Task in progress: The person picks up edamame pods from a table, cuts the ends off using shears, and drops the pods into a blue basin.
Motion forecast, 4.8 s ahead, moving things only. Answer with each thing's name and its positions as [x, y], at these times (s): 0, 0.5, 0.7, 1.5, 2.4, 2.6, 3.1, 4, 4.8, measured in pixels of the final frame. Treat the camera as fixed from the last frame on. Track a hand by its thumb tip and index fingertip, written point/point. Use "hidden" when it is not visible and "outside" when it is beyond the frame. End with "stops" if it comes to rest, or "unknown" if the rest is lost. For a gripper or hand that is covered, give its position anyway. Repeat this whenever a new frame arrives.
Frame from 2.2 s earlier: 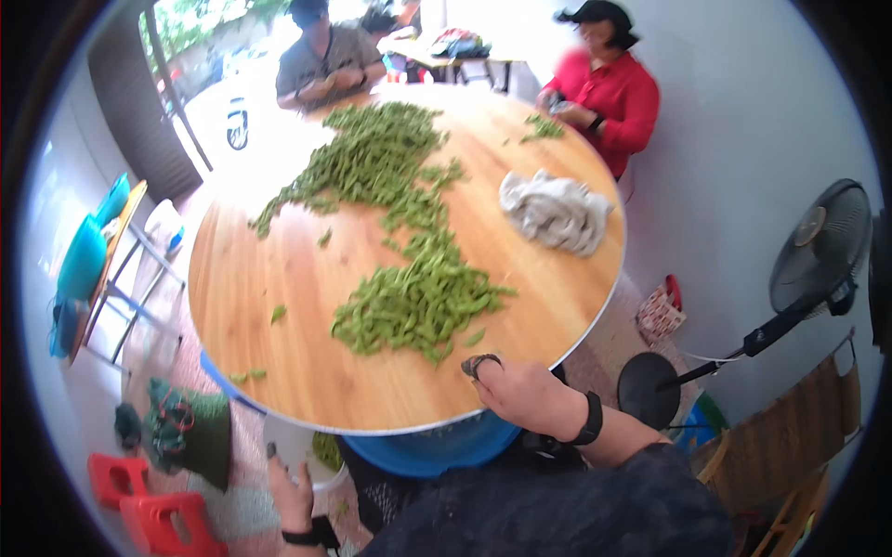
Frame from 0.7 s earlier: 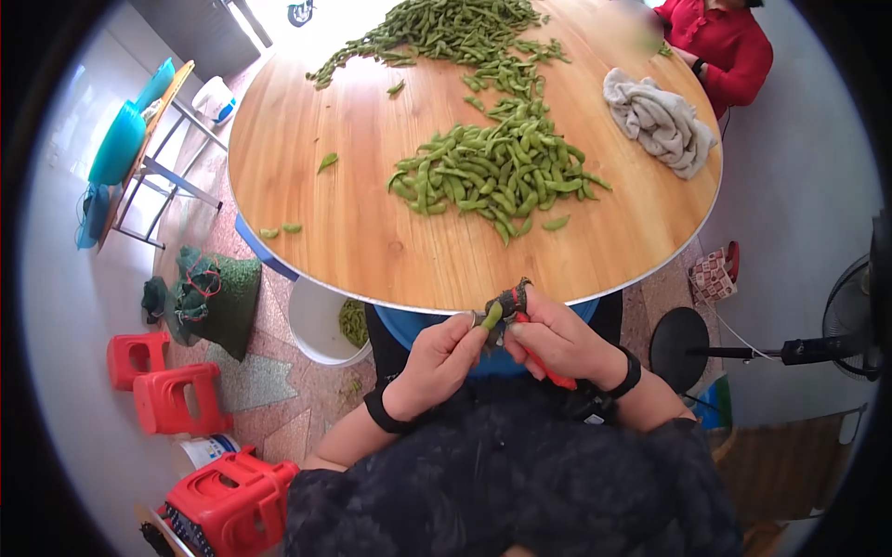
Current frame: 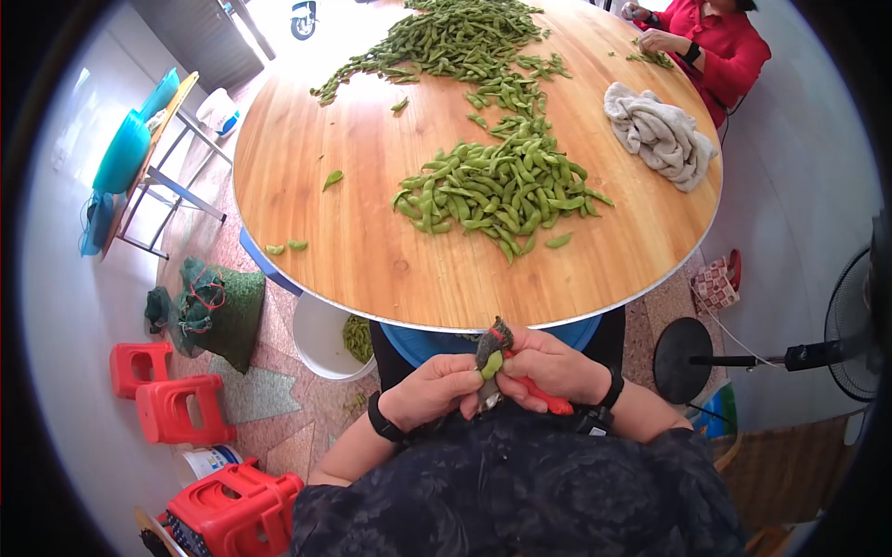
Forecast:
red-handled shears: [537, 390] [515, 399] [516, 395] [531, 377] hidden hidden hidden hidden hidden
green edamame pod: [491, 365] [476, 359] [479, 353] [483, 355] [485, 372] [389, 351] hidden hidden hidden
green edamame pod: [557, 241] [557, 241] [557, 241] [557, 241] [557, 241] [557, 241] hidden hidden [479, 346]
left hand: [477, 371]/[489, 390] [479, 372]/[462, 374] [469, 351]/[474, 374] [484, 359]/[475, 374] [482, 371]/[486, 373] [390, 359]/[397, 349] [374, 361]/[375, 341] [471, 317]/[493, 323] [473, 360]/[478, 370]
right hand: [503, 363]/[489, 368] [482, 363]/[481, 367] [489, 354]/[484, 358] [489, 349]/[496, 360] [492, 374]/[506, 362] [491, 316]/[504, 304] [528, 247]/[526, 242] [490, 333]/[498, 319] [500, 359]/[503, 342]

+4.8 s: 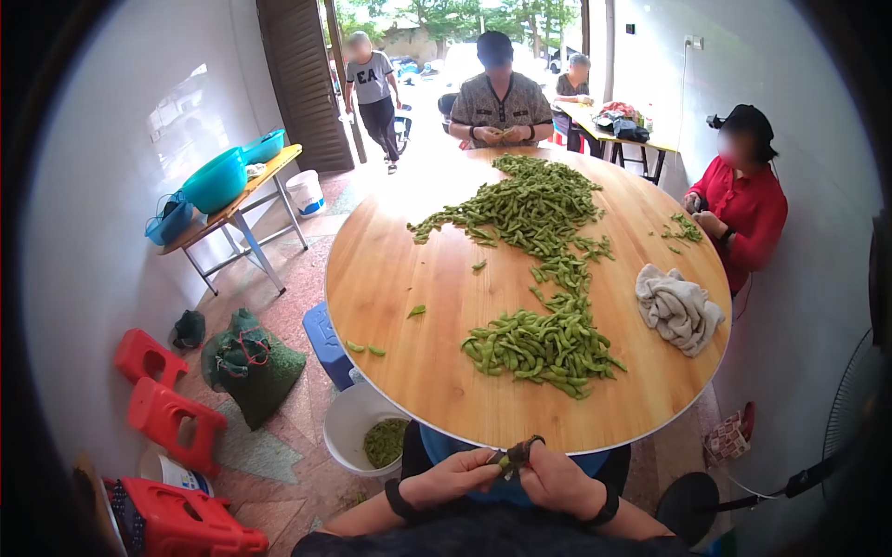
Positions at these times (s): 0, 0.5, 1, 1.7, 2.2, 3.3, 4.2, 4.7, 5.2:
red-handled shears: hidden hidden hidden [514, 483] [542, 491] hidden hidden [543, 477] [542, 478]
green edamame pod: [503, 461] [509, 467] [505, 472] [503, 481] [514, 470] hidden hidden hidden hidden
left hand: [499, 465]/[500, 474] [504, 473]/[492, 476] [502, 478]/[487, 480] [497, 478]/[507, 485] [505, 473]/[509, 471] [414, 432]/[416, 419] [509, 460]/[509, 475] [502, 455]/[499, 466] [505, 461]/[493, 469]
right hand: [520, 467]/[524, 457] [520, 475]/[526, 464] [515, 477]/[523, 467] [513, 477]/[502, 475] [517, 469]/[510, 465] [595, 386]/[602, 379] [525, 463]/[532, 445] [530, 453]/[525, 452] [529, 458]/[521, 458]

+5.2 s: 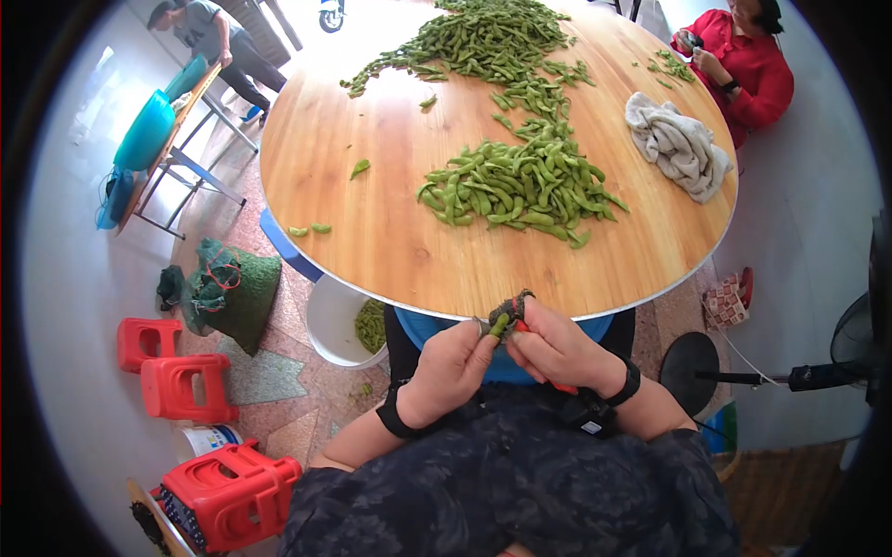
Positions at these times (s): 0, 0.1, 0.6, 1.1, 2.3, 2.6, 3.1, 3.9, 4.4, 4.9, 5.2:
red-handled shears: [541, 361] [540, 365] [522, 394] [521, 383] hidden hidden hidden [527, 293] [535, 355] [516, 343] [524, 364]
green edamame pod: [499, 326] [500, 329] [484, 366] hidden hidden [430, 337] hidden hidden hidden hidden hidden
green edamame pod: hidden hidden hidden hidden hidden hidden hidden [488, 285] [481, 311] [495, 341] [491, 357]
left hand: [492, 339]/[479, 351] [495, 341]/[480, 350] [483, 387]/[461, 387] [486, 342]/[481, 354] [479, 342]/[476, 361] [423, 342]/[428, 363] [344, 339]/[346, 340] [480, 299]/[487, 284] [480, 324]/[484, 335] [488, 351]/[473, 356] [483, 366]/[471, 373]
right hand: [522, 334]/[511, 336] [517, 334]/[515, 335] [494, 367]/[487, 371] [496, 344]/[494, 353] [511, 337]/[505, 319] [516, 350]/[517, 338] [518, 262]/[526, 254] [490, 267]/[492, 248] [510, 316]/[504, 314] [511, 346]/[516, 338] [506, 359]/[507, 347]

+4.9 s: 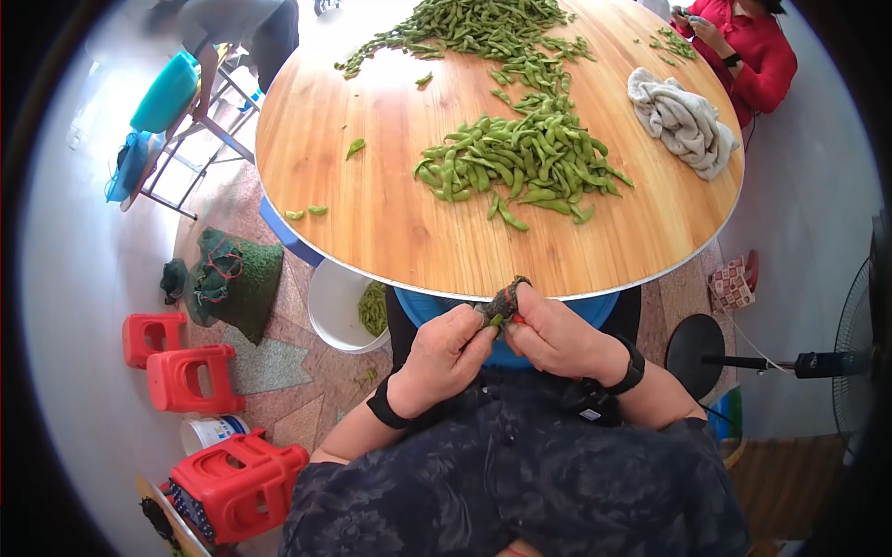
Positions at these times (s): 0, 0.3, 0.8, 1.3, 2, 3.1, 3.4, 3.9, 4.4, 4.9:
red-handled shears: [519, 323] [528, 345] [540, 376] [533, 368] [540, 347] [534, 371] [532, 364] [521, 368] [525, 349] [552, 322]
green edamame pod: [496, 322] [493, 338] [495, 338] [493, 329] [493, 317] [494, 332] [495, 323] [493, 319] [485, 330] [431, 314]
left hand: [489, 332]/[474, 337] [484, 347]/[472, 355] [485, 338]/[492, 354] [486, 332]/[489, 347] [487, 330]/[484, 341] [482, 339]/[479, 355] [487, 340]/[479, 356] [479, 321]/[474, 339] [482, 327]/[475, 342] [421, 319]/[419, 333]
right hand: [513, 326]/[518, 318] [508, 340]/[509, 328] [500, 340]/[498, 346] [496, 330]/[496, 343] [518, 319]/[519, 334] [502, 341]/[499, 338] [500, 335]/[495, 336] [494, 331]/[487, 330] [491, 331]/[503, 323] [523, 313]/[524, 303]

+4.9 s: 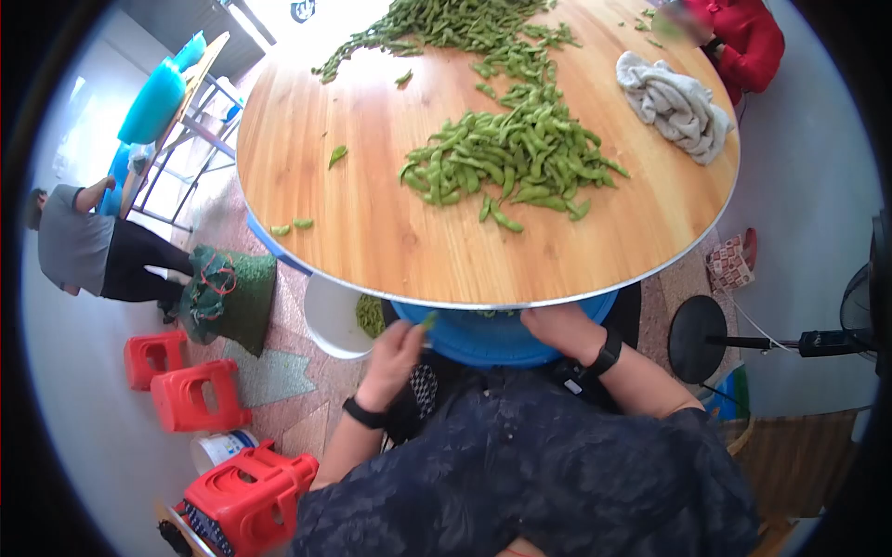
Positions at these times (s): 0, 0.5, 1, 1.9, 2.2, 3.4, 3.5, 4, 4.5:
red-handled shears: [553, 324] [583, 289] [616, 248] [548, 334] [539, 333] [518, 342] hidden hidden hidden
green edamame pod: hidden hidden [574, 228] [489, 306] [494, 319] [487, 334] [486, 349] [488, 354] [488, 362]
left hand: [419, 327]/[418, 341] [491, 357]/[487, 346] [506, 368]/[504, 364] [490, 327]/[493, 335] [490, 338]/[477, 344] [478, 344]/[472, 364] [482, 358]/[465, 373] [484, 359]/[472, 374] [471, 370]/[459, 377]
right hand: [523, 314]/[523, 303] [593, 226]/[600, 211] [589, 233]/[591, 210] [524, 313]/[519, 313] [521, 329]/[522, 328] [499, 345]/[513, 331] [503, 354]/[517, 339] [513, 354]/[520, 345] [510, 352]/[519, 343]

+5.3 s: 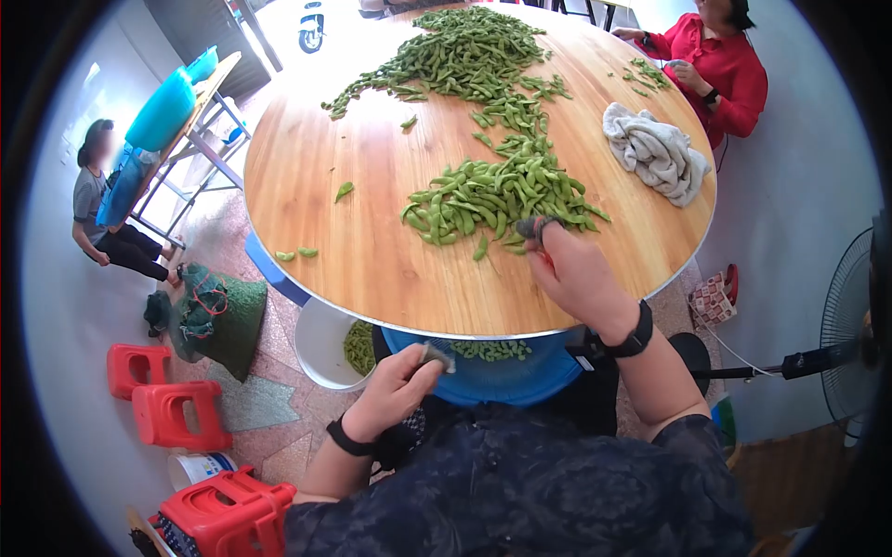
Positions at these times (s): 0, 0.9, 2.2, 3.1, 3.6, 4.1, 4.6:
red-handled shears: hidden [535, 357] [520, 375] [516, 373] [519, 382] [515, 380] [517, 374]
green edamame pod: hidden [494, 329] [480, 353] [482, 380] [490, 398] [486, 390] hidden
left hand: [433, 362]/[442, 363] [490, 345]/[495, 359] [471, 365]/[470, 387] [467, 376]/[458, 407] [475, 402]/[481, 415] [475, 391]/[476, 398] [322, 358]/[347, 373]
right hand: [537, 252]/[539, 239] [522, 340]/[504, 338] [490, 365]/[490, 361] [500, 370]/[515, 359] [503, 392]/[499, 381] [493, 389]/[500, 377] [510, 383]/[518, 367]

